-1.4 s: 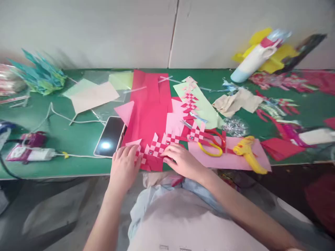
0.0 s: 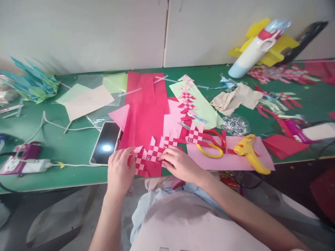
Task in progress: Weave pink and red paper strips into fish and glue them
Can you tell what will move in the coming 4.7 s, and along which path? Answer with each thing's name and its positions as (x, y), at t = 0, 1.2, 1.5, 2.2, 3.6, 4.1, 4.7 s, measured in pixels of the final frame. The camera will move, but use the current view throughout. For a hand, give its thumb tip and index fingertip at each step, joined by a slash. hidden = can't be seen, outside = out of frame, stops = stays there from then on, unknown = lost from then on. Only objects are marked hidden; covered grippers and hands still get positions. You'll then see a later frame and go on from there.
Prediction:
left hand: (133, 155)/(135, 149) (154, 139)/(154, 139) (154, 140)/(154, 142) (170, 135)/(169, 130) (172, 134)/(169, 125) (171, 135)/(170, 125) (166, 132)/(163, 122)
right hand: (164, 162)/(160, 163) (168, 161)/(163, 163) (168, 160)/(163, 163) (183, 153)/(176, 154) (176, 135)/(178, 136) (178, 129)/(178, 134) (180, 143)/(184, 146)

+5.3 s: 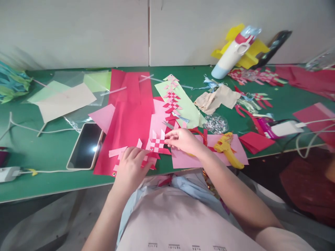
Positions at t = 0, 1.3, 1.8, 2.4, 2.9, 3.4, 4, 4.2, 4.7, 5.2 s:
left hand: (151, 159)/(150, 153) (152, 155)/(151, 157) (153, 157)/(151, 157) (154, 159)/(155, 158) (146, 145)/(151, 134) (149, 141)/(152, 133) (148, 140)/(152, 139) (148, 141)/(152, 139) (147, 142)/(151, 140) (146, 144)/(149, 142)
right hand: (164, 141)/(164, 139) (168, 141)/(166, 137) (169, 146)/(165, 144) (163, 154)/(158, 152) (164, 154)/(159, 152) (164, 154)/(159, 151) (164, 154)/(159, 151) (164, 154)/(159, 151) (164, 153)/(154, 146) (164, 154)/(153, 145)

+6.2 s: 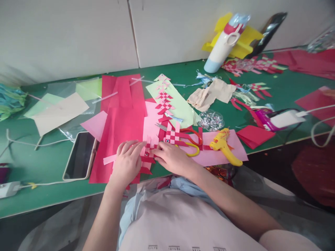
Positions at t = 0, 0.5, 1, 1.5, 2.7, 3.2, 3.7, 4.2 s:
yellow hot glue gun: (222, 144) (222, 144) (222, 144) (222, 144) (222, 144) (227, 142) (226, 144) (198, 148)
left hand: (137, 154)/(146, 143) (136, 153)/(143, 150) (135, 165)/(141, 158) (139, 169)/(143, 161) (140, 160)/(140, 155) (141, 156)/(138, 152) (145, 158)/(139, 152) (140, 162)/(139, 155)
right hand: (157, 157)/(152, 154) (158, 157)/(149, 152) (159, 156)/(149, 154) (158, 156)/(148, 153) (221, 131)/(216, 133) (228, 150)/(234, 146) (229, 152)/(233, 148) (206, 159)/(195, 151)

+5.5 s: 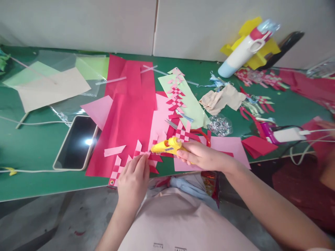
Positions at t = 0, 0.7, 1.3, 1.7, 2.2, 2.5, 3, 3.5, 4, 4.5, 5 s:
yellow hot glue gun: (171, 146) (170, 147) (169, 147) (169, 146) (168, 147) (171, 143) (178, 135) (182, 126) (184, 126) (186, 127) (190, 129)
left hand: (146, 162)/(147, 155) (145, 162)/(147, 155) (146, 163)/(147, 155) (145, 163)/(147, 156) (146, 163)/(147, 156) (146, 163)/(147, 155) (145, 160)/(142, 147) (148, 160)/(150, 151) (150, 159)/(150, 148) (149, 156)/(151, 147) (145, 154)/(150, 146)
right hand: (176, 152)/(183, 160) (174, 153)/(182, 160) (172, 154)/(179, 158) (172, 153)/(180, 160) (172, 153)/(180, 159) (174, 149)/(179, 157) (186, 137)/(182, 150) (188, 129)/(189, 145) (190, 129)/(193, 145) (192, 130)/(184, 142) (196, 132)/(184, 142)

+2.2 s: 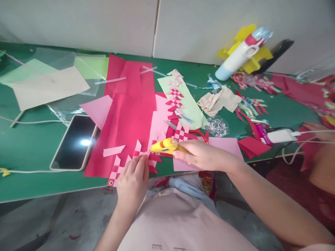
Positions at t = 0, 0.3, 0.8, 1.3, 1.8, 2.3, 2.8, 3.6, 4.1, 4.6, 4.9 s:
yellow hot glue gun: (169, 146) (171, 143) (179, 135) (182, 126) (183, 126) (185, 128) (190, 130) (202, 134) (204, 136) stops
left hand: (145, 163)/(147, 156) (145, 163)/(147, 155) (145, 160)/(142, 147) (148, 160)/(149, 151) (150, 159)/(150, 148) (148, 156)/(150, 147) (145, 154)/(149, 146) (150, 156)/(152, 146) (158, 159)/(159, 147) (158, 162)/(161, 149) (157, 160)/(157, 148)
right hand: (173, 153)/(179, 159) (175, 149)/(178, 157) (186, 136)/(182, 149) (188, 129)/(189, 145) (190, 129)/(192, 145) (192, 130)/(183, 142) (196, 132)/(184, 142) (209, 139)/(195, 148) (212, 141)/(199, 150) (212, 143)/(198, 151) (212, 142)/(196, 150)

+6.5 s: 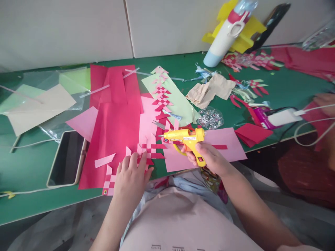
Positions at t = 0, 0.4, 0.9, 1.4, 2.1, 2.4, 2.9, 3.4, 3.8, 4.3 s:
yellow hot glue gun: (188, 138) (189, 138) (189, 139) (190, 139) (189, 139) (189, 139) (193, 138) (208, 133) (195, 134) (195, 134)
left hand: (149, 165)/(146, 151) (143, 164)/(141, 155) (144, 163)/(144, 153) (140, 162)/(141, 153) (139, 153)/(141, 153) (143, 150)/(140, 152) (145, 149)/(141, 151) (144, 148)/(144, 148) (147, 150)/(144, 148) (143, 149)/(139, 149)
right hand: (195, 143)/(184, 152) (195, 143)/(184, 152) (196, 143)/(184, 152) (196, 144)/(184, 153) (196, 144)/(183, 153) (196, 143)/(184, 152) (199, 142)/(187, 149) (205, 139)/(206, 140) (194, 142)/(204, 137) (193, 142)/(207, 132)

